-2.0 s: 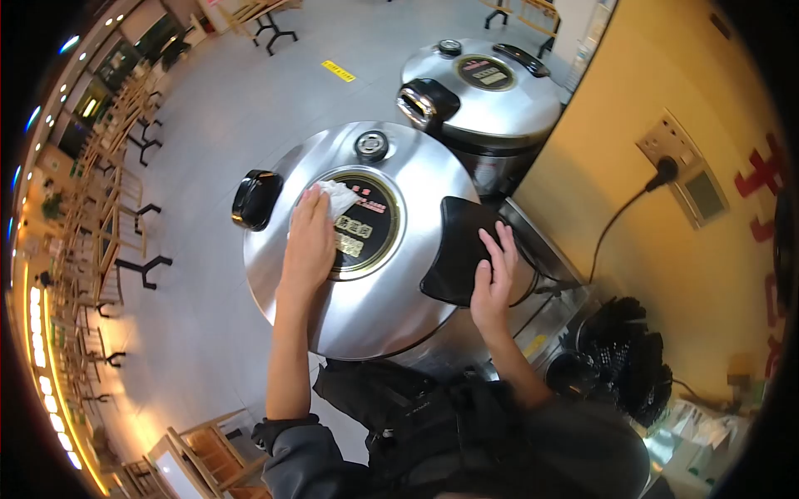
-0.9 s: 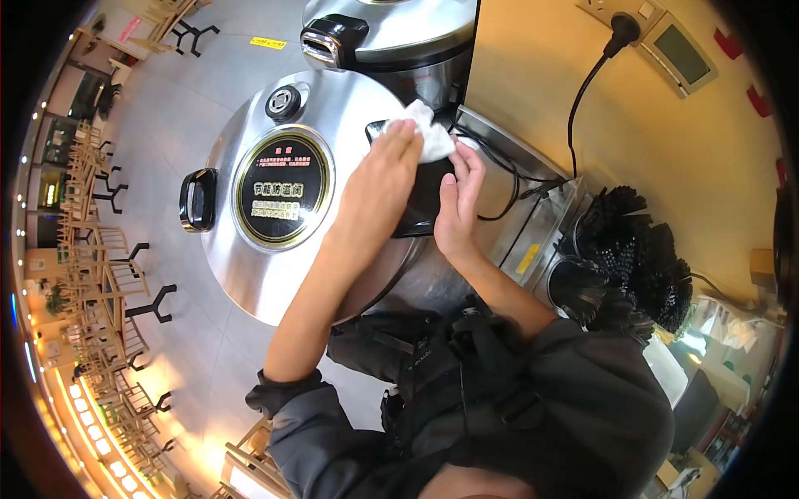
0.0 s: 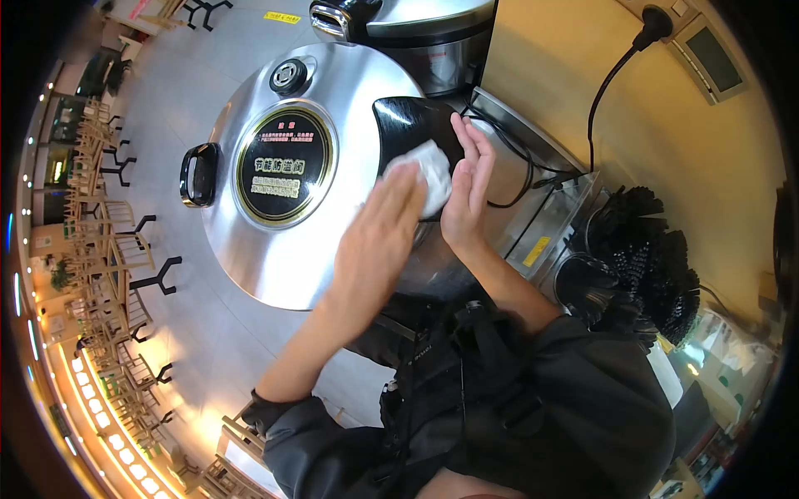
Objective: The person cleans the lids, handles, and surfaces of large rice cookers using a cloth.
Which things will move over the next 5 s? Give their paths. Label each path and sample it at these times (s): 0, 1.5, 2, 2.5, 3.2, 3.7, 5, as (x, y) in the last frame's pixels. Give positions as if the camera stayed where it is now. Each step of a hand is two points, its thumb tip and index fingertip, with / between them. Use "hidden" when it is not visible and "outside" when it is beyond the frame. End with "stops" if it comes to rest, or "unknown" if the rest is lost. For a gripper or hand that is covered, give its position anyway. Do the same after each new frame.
crumpled white cloth: (424, 177) (436, 174) (453, 131) (424, 99) (423, 169) (420, 139) (342, 221)
left hand: (404, 221)/(417, 182) (407, 215)/(428, 179) (442, 179)/(452, 140) (396, 128)/(409, 94) (389, 209)/(411, 169) (396, 187)/(412, 144) (330, 269)/(340, 230)

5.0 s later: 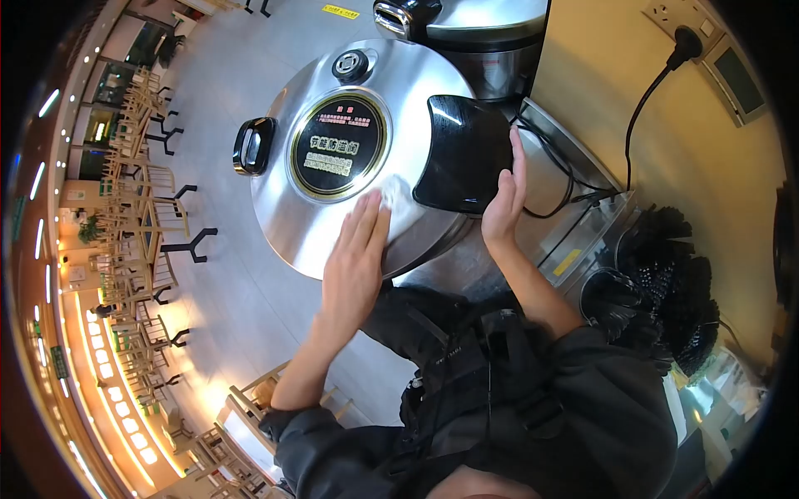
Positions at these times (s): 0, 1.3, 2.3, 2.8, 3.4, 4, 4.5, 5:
crumpled white cloth: (388, 201) (273, 198) (306, 134) (300, 138) (315, 183) (386, 149) (296, 139) (386, 148)
left hand: (371, 244)/(385, 209) (277, 220)/(271, 195) (304, 161)/(307, 134) (292, 165)/(292, 138) (300, 213)/(308, 183) (366, 188)/(382, 153) (291, 170)/(292, 136) (370, 199)/(378, 156)
right hand: (511, 173)/(518, 131) (505, 171)/(492, 131) stops

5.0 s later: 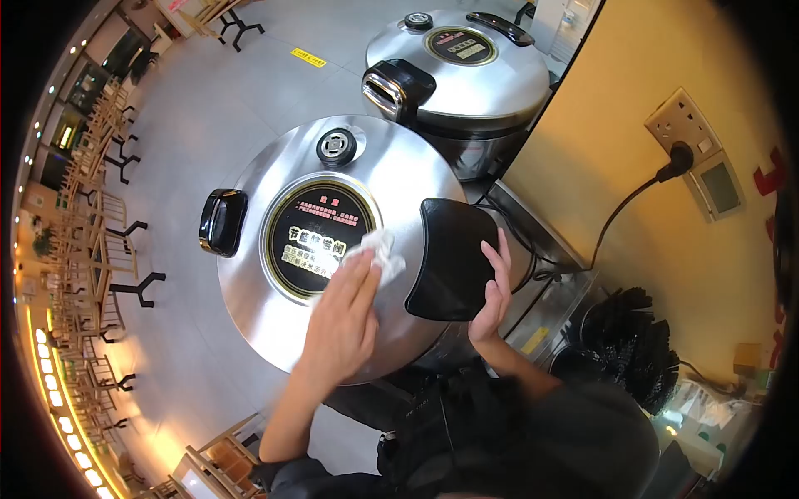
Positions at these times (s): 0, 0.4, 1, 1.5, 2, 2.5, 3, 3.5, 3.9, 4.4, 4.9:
crumpled white cloth: (378, 256) (312, 290) (319, 211) (319, 211) (339, 305) (366, 191) (281, 290) (295, 136) (305, 170) (302, 252) (223, 233)
left hand: (362, 309)/(371, 265) (303, 331)/(307, 294) (341, 252)/(317, 214) (333, 254)/(318, 215) (324, 342)/(339, 311) (358, 221)/(375, 187) (281, 318)/(281, 286) (292, 145)/(299, 125) (298, 161)/(315, 136) (293, 290)/(305, 257) (250, 250)/(235, 228)

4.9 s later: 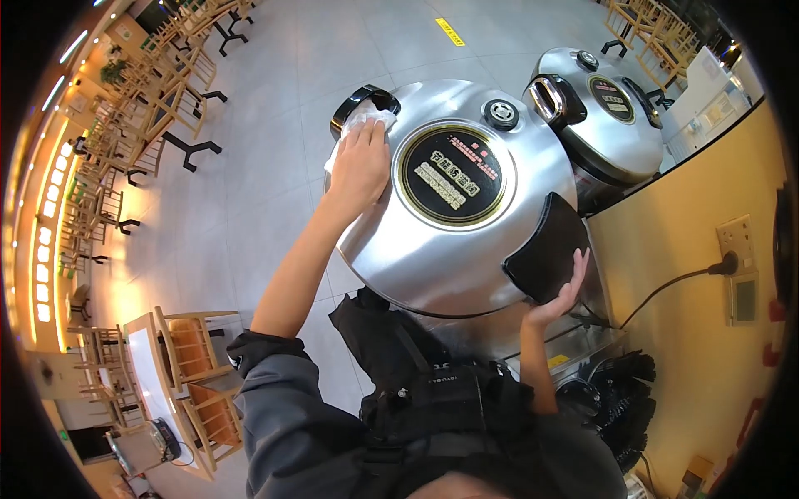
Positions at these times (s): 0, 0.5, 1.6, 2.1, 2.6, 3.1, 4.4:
crumpled white cloth: (366, 121) (345, 134) (388, 134) outside (357, 170) (328, 124) (377, 102)
left hand: (382, 149)/(379, 124) (385, 111)/(375, 111) (393, 150)/(400, 130) outside (353, 190)/(361, 168) (315, 139)/(321, 124) (378, 115)/(374, 114)

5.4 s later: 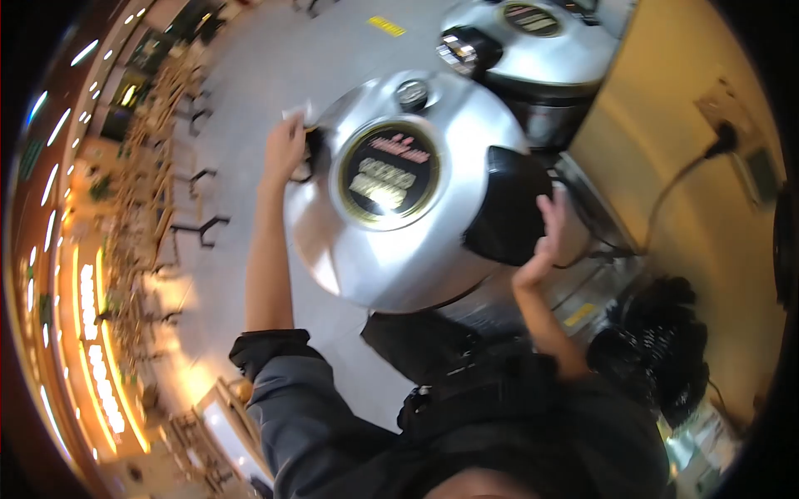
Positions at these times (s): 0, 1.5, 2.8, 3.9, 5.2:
crumpled white cloth: (298, 119) (286, 188) (356, 281) (338, 150) (289, 209)
left hand: (294, 129)/(298, 115) (282, 193)/(281, 179) (357, 294)/(358, 272) (355, 191)/(348, 158) (288, 225)/(298, 212)
right hand: (551, 238)/(541, 195) (555, 241)/(544, 200) (553, 226)/(547, 190) (548, 234)/(550, 198) (575, 233)/(577, 205)

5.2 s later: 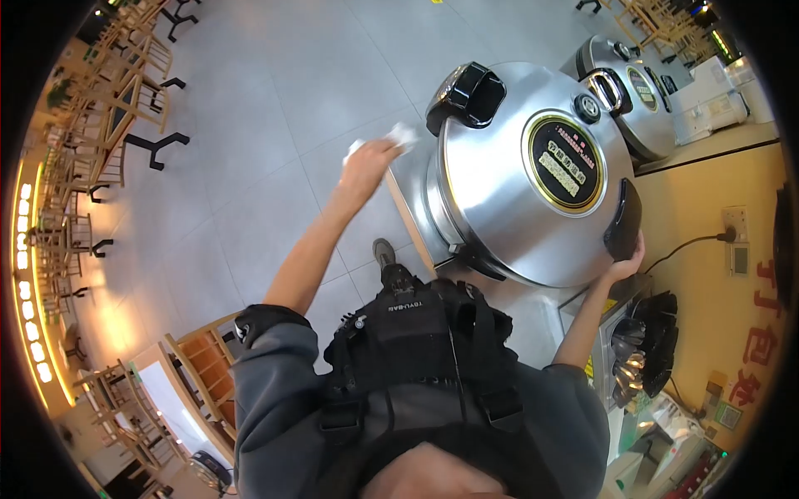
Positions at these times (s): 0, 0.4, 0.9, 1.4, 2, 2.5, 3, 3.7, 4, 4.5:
crumpled white cloth: (392, 141) (330, 198) (316, 170) (293, 107) (303, 96) (300, 93) (317, 76) (385, 44) (401, 39) (420, 30)
silver rice cooker lid with black handle: (553, 167) (553, 167) (553, 167) (553, 167) (560, 162) (560, 165) (560, 167) (619, 146) (582, 138) (553, 169)
left hand: (383, 159)/(403, 148) (323, 180)/(323, 175) (307, 164)/(317, 163) (286, 101)/(299, 101) (298, 88)/(311, 93) (295, 86)/(306, 91) (314, 68)/(324, 74) (386, 36)/(393, 44) (403, 32)/(408, 40) (424, 24)/(429, 33)
right hand: (638, 250)/(640, 232) (639, 260)/(641, 241) (639, 274)/(637, 264) (503, 106)/(518, 102) (467, 88)/(498, 98) (476, 89)/(497, 102) (476, 90)/(495, 105) (605, 58)/(623, 92) (520, 49)/(541, 71) (454, 89)/(474, 106)

